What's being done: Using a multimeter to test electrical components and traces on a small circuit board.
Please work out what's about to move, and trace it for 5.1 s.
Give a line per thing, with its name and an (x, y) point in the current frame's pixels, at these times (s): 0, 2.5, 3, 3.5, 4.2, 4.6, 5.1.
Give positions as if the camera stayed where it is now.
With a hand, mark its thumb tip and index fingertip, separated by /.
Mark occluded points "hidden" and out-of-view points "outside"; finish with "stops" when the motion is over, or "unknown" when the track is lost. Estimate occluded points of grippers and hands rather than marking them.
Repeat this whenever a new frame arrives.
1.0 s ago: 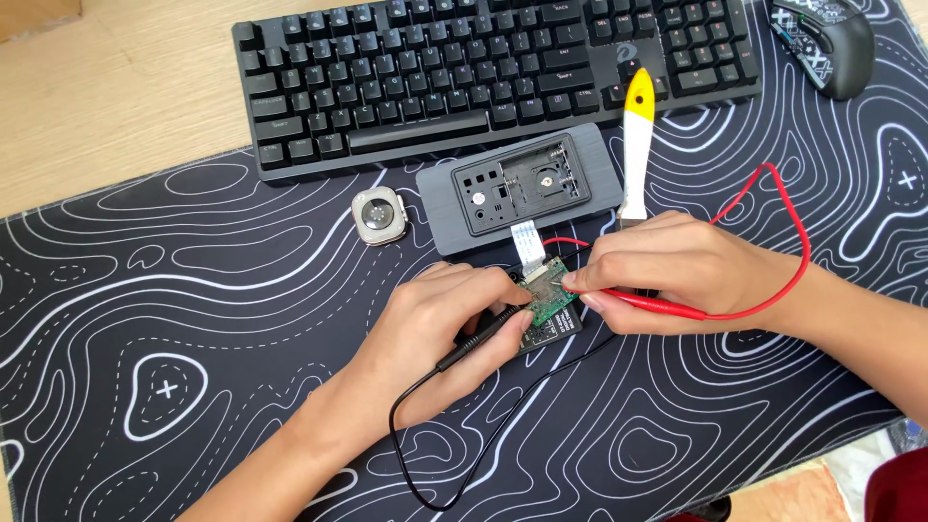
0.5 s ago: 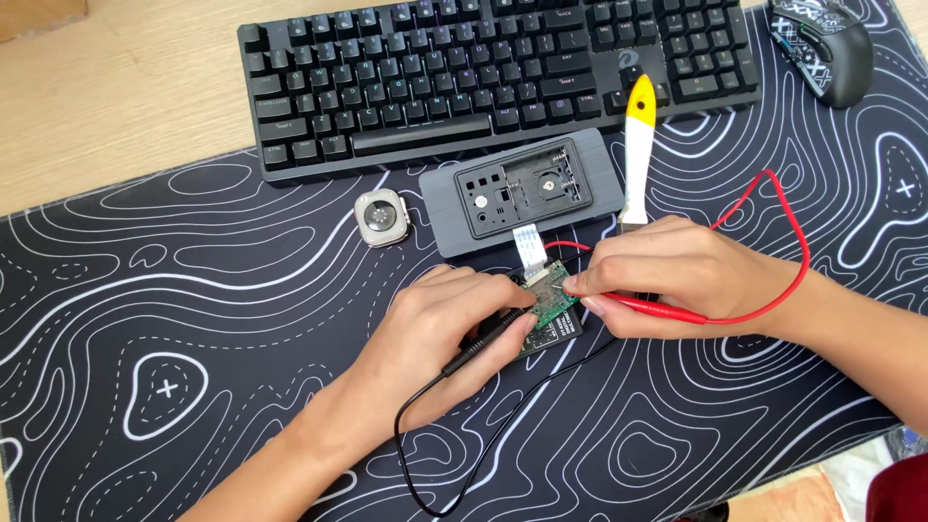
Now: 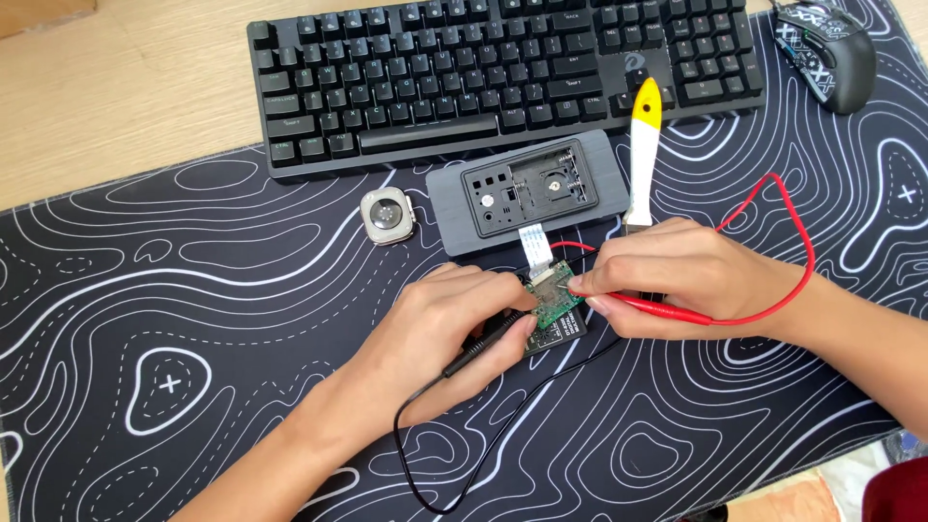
red multimeter probe: (655, 307) hidden hidden (860, 61) (753, 214) (642, 265) (628, 294)
black patterned computer mouse: (826, 54) hidden hidden (824, 46) (848, 54) stops

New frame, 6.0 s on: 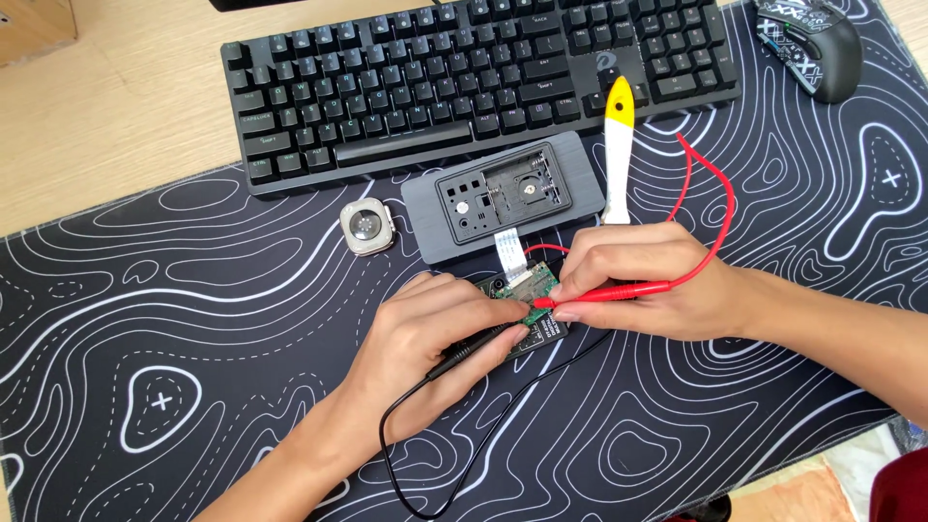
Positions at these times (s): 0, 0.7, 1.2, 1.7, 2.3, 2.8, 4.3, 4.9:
right hand: (563, 323)/(562, 306) (566, 323)/(565, 306) (565, 323)/(560, 303) (564, 320)/(558, 301) (566, 316)/(564, 300) (568, 314)/(563, 299) (572, 314)/(551, 297) (584, 303)/(568, 286)

